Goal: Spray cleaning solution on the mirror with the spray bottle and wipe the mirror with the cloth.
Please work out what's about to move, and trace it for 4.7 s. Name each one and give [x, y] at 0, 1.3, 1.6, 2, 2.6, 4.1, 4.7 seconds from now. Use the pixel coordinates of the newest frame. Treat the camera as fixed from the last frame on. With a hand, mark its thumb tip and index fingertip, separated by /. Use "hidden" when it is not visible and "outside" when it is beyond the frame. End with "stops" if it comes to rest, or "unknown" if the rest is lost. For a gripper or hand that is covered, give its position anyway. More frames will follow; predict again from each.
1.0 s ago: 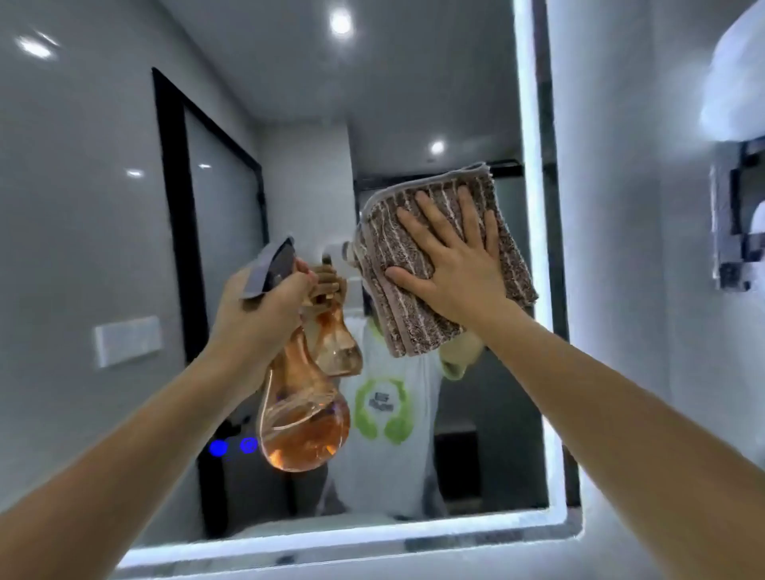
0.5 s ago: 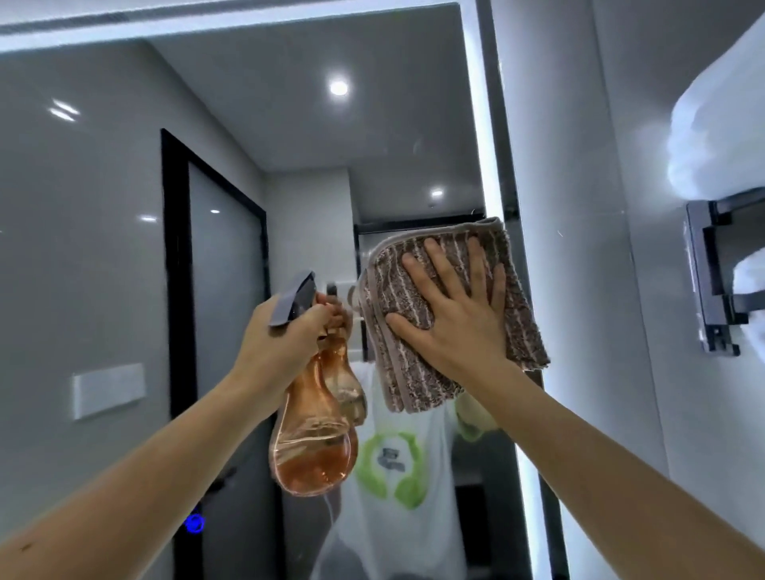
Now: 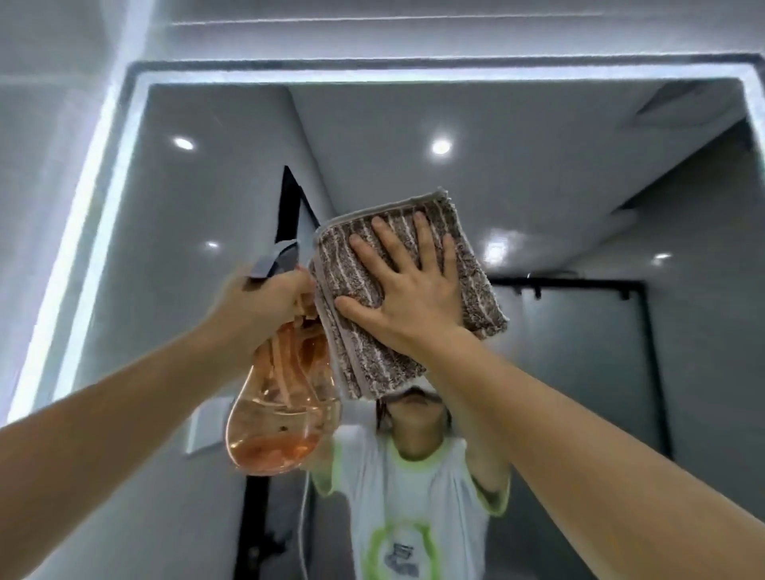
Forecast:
orange spray bottle: [277, 377] [608, 323] [381, 346] [26, 380] outside outside outside
brown striped cloth: [404, 294] [734, 249] [486, 253] [277, 247] [122, 391] outside outside
left hand: [320, 269]/[321, 276] [636, 228]/[646, 235] [399, 247]/[410, 254] [71, 272]/[74, 260] outside outside outside
right hand: [335, 294]/[353, 223] [661, 228]/[682, 168] [419, 247]/[433, 182] [213, 251]/[233, 188] [56, 415]/[72, 342] outside outside

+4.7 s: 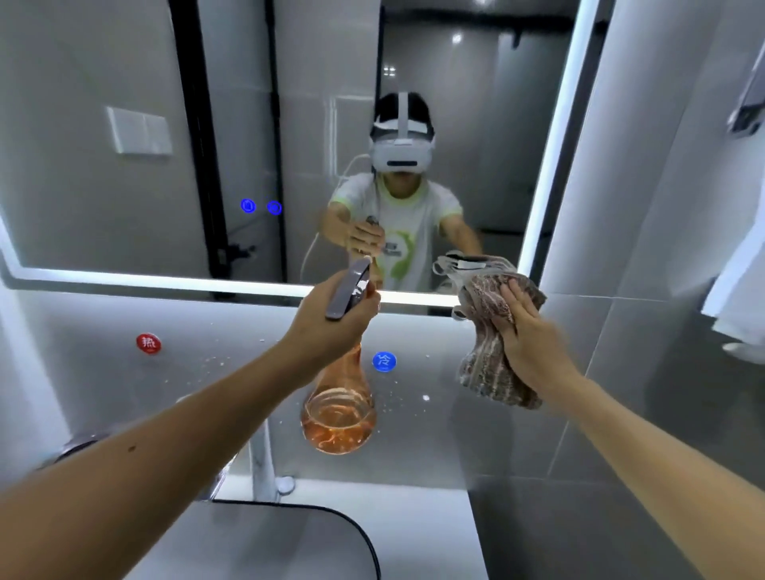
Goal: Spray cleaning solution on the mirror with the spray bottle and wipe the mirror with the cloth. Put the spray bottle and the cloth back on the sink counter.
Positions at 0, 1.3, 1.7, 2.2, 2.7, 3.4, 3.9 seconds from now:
orange spray bottle: [342, 371] [333, 569] outside outside outside outside outside
brown striped cloth: [496, 331] [583, 519] outside outside outside outside outside
left hand: [378, 295]/[372, 301] [406, 456]/[400, 426] outside outside outside outside outside
right hand: [496, 312]/[500, 277] [596, 430]/[563, 418] outside outside outside outside outside

